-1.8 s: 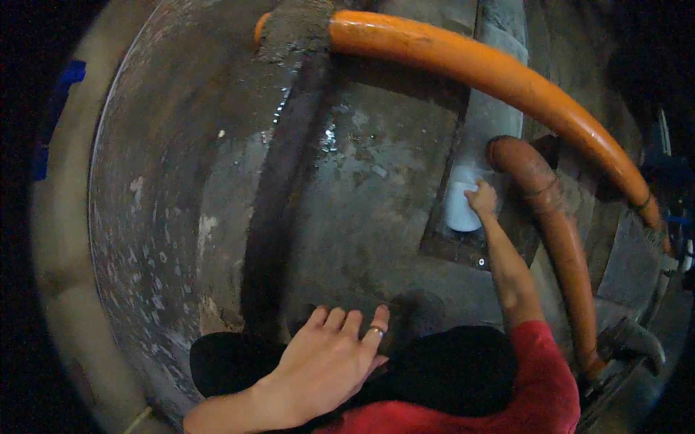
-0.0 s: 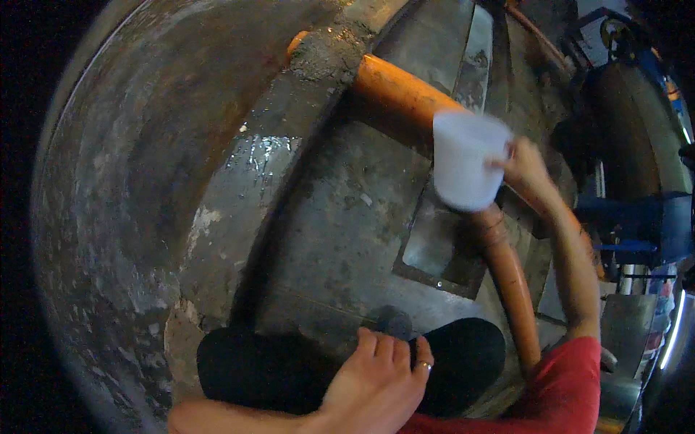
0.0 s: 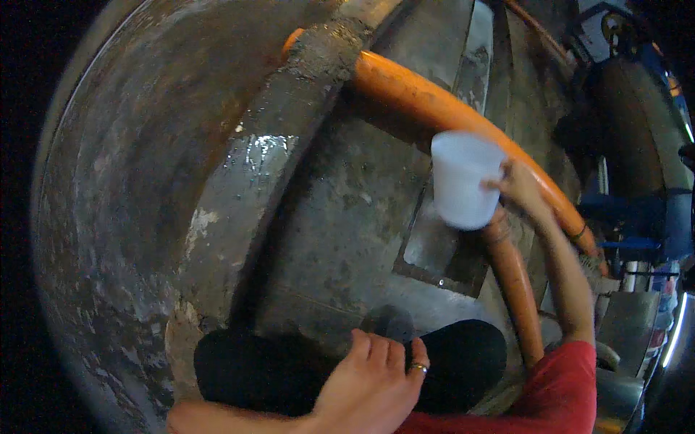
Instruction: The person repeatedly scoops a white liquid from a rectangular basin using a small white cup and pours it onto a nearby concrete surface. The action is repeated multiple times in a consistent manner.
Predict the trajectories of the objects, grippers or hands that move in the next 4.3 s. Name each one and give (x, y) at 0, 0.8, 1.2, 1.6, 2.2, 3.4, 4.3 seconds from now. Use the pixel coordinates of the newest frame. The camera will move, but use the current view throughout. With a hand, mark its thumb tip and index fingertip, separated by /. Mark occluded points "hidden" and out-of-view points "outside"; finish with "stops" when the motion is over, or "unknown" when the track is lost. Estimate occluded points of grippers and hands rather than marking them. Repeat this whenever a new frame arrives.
small white plastic cup: (466, 180) (434, 250) (420, 231) (453, 202) (415, 5) (447, 248) (423, 244)
left hand: (398, 380)/(407, 342) (394, 322)/(385, 283) (389, 344)/(383, 301) (368, 343)/(370, 305) (411, 329)/(411, 311) (389, 359)/(394, 330) (396, 339)/(395, 297)
right hand: (484, 180)/(500, 165) (413, 242)/(420, 236) (424, 223)/(432, 217) (464, 214)/(476, 220) (433, 21)/(413, 7) (451, 251)/(452, 245) (417, 228)/(421, 222)

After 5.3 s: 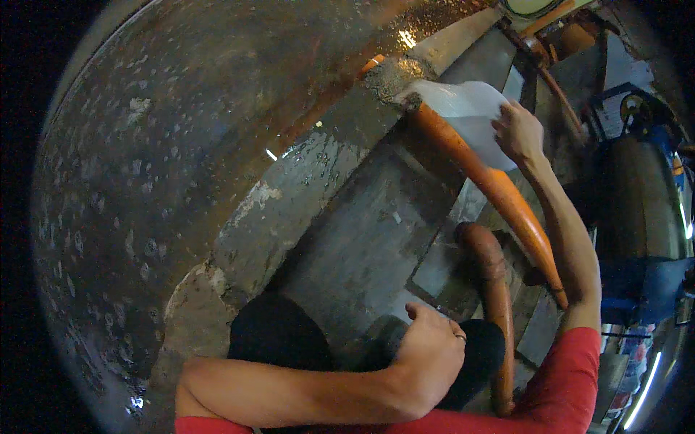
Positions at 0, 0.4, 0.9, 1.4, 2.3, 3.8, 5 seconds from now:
small white plastic cup: (484, 124) (475, 22) (480, 202) (432, 278) (432, 250) (482, 56) (430, 275)
left hand: (441, 354)/(448, 329) (457, 360)/(459, 338) (440, 359)/(453, 330) (430, 325)/(430, 298) (426, 331)/(424, 297) (457, 344)/(465, 317) (440, 316)/(432, 287)
right hand: (497, 124)/(504, 118) (432, 21)/(435, 13) (489, 210)/(505, 206) (429, 280)/(433, 274) (436, 249)/(444, 248) (477, 61)/(485, 57) (416, 264)/(424, 261)

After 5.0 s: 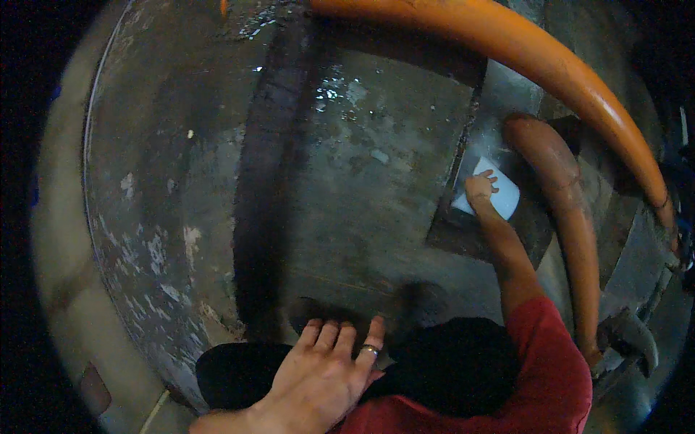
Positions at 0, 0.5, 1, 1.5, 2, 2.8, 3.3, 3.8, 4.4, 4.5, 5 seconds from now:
small white plastic cup: (490, 191) (483, 168) (512, 93) hidden outside (491, 199) (484, 195) (497, 164) outside outside hidden
left hand: (376, 370)/(375, 322) (361, 389)/(361, 353) (361, 408)/(374, 381) (386, 433)/(410, 413) (401, 431)/(419, 404) (377, 370)/(383, 327) (369, 381)/(369, 333) (345, 399)/(350, 366) (357, 407)/(370, 382) (363, 407)/(378, 382) (380, 416)/(395, 389)
right hand: (468, 180)/(479, 173) (493, 177)/(505, 176) (549, 103)/(575, 106) unknown

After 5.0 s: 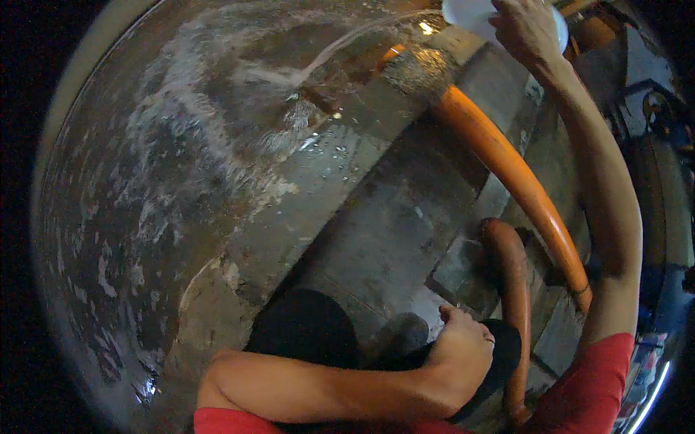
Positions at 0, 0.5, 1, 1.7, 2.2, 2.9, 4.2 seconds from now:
small white plastic cup: (504, 22) (471, 267) (449, 277) (448, 255) (508, 230) (489, 4) (454, 274)
left hand: (466, 355)/(475, 328) (441, 353)/(449, 317) (451, 334)/(447, 299) (441, 348)/(443, 309) (451, 365)/(465, 328) (478, 348)/(483, 327) (458, 321)/(458, 282)
right hand: (496, 22)/(502, 15) (475, 271)/(484, 264) (441, 272)/(441, 271) (454, 252)/(463, 246) (518, 245)/(528, 244) (484, 23)/(480, 17) (441, 268)/(446, 268)

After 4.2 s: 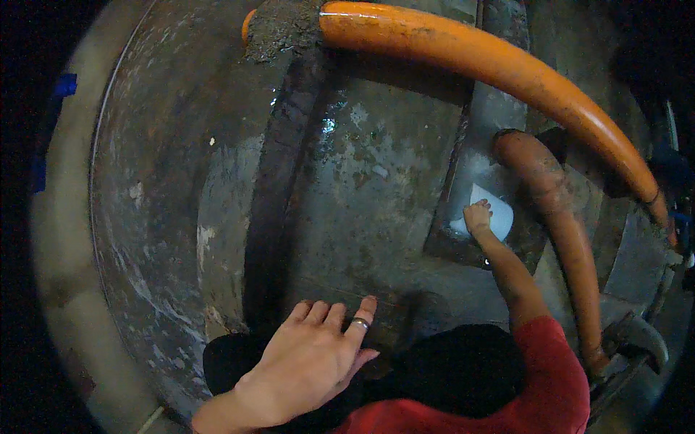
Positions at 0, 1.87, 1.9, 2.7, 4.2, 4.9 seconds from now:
small white plastic cup: (486, 214) outside outside (492, 172) (482, 173) outside
left hand: (372, 354)/(369, 299) (386, 419)/(406, 390) (385, 419)/(405, 391) (346, 419)/(361, 390) (342, 388)/(336, 338) (346, 406)/(355, 378)
right hand: (469, 211)/(476, 209) outside outside (505, 182)/(526, 167) (494, 192)/(506, 196) outside

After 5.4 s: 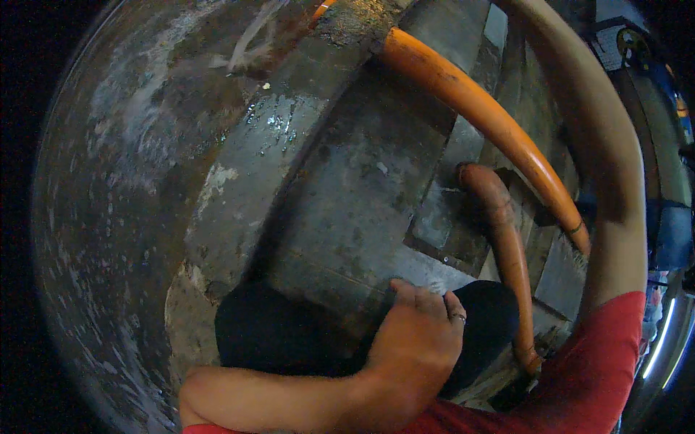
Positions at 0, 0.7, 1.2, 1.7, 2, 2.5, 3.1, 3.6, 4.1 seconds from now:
small white plastic cup: (458, 140) (442, 220) (434, 223) (438, 189) (470, 178) (476, 56) outside (342, 48) outside
left hand: (440, 327)/(449, 293) (434, 301)/(435, 260) (431, 275)/(425, 233) (420, 302)/(411, 258) (417, 310)/(419, 273) (491, 297)/(484, 281) (497, 347)/(491, 334) (473, 346)/(464, 338) (419, 381)/(410, 369)
right hand: outside (439, 223)/(440, 222) (416, 217)/(420, 214) (437, 200)/(445, 201) (484, 195)/(490, 199) (510, 55)/(508, 35) outside (382, 73)/(406, 65) (469, 345)/(469, 341)

